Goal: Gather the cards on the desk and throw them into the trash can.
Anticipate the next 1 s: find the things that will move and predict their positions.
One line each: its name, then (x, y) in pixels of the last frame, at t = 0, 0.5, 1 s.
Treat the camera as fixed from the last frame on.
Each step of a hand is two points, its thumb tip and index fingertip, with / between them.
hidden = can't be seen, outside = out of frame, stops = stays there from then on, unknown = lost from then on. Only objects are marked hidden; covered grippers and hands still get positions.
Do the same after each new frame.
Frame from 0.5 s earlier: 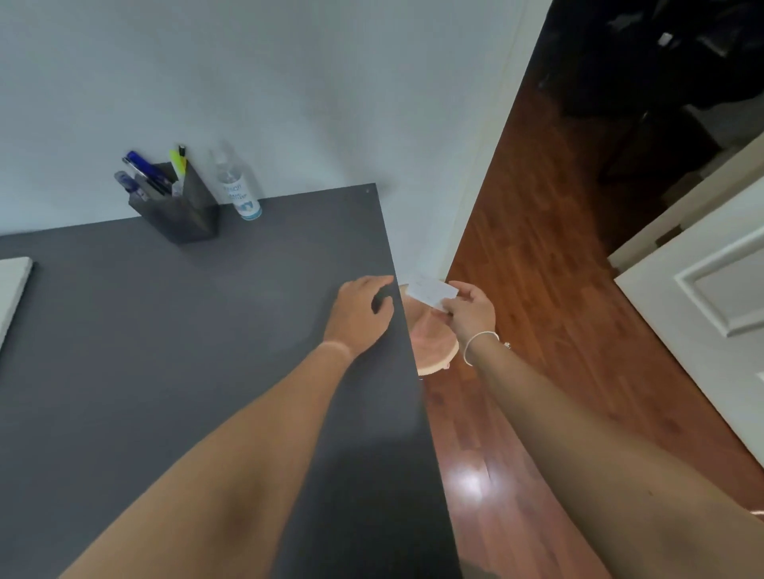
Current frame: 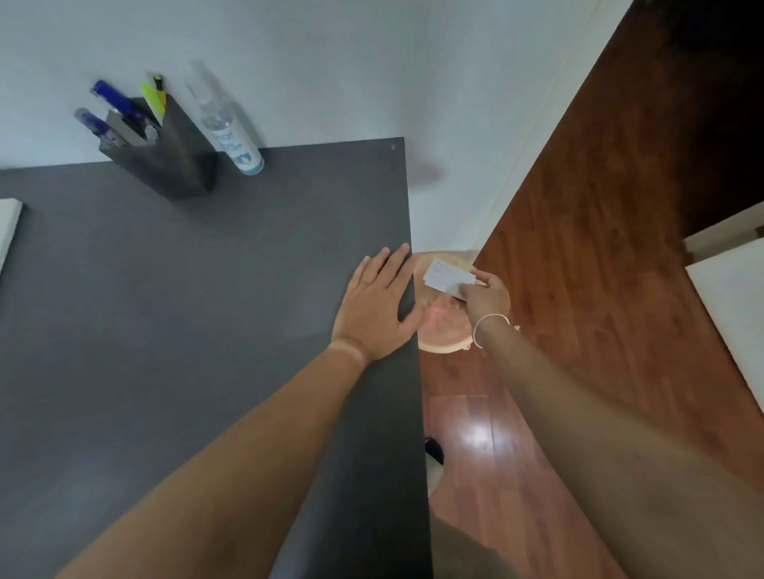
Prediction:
stack of white cards: (449, 278) (438, 280) (427, 276)
right hand: (464, 289)/(468, 272) (451, 296)/(455, 286) (447, 284)/(462, 278)

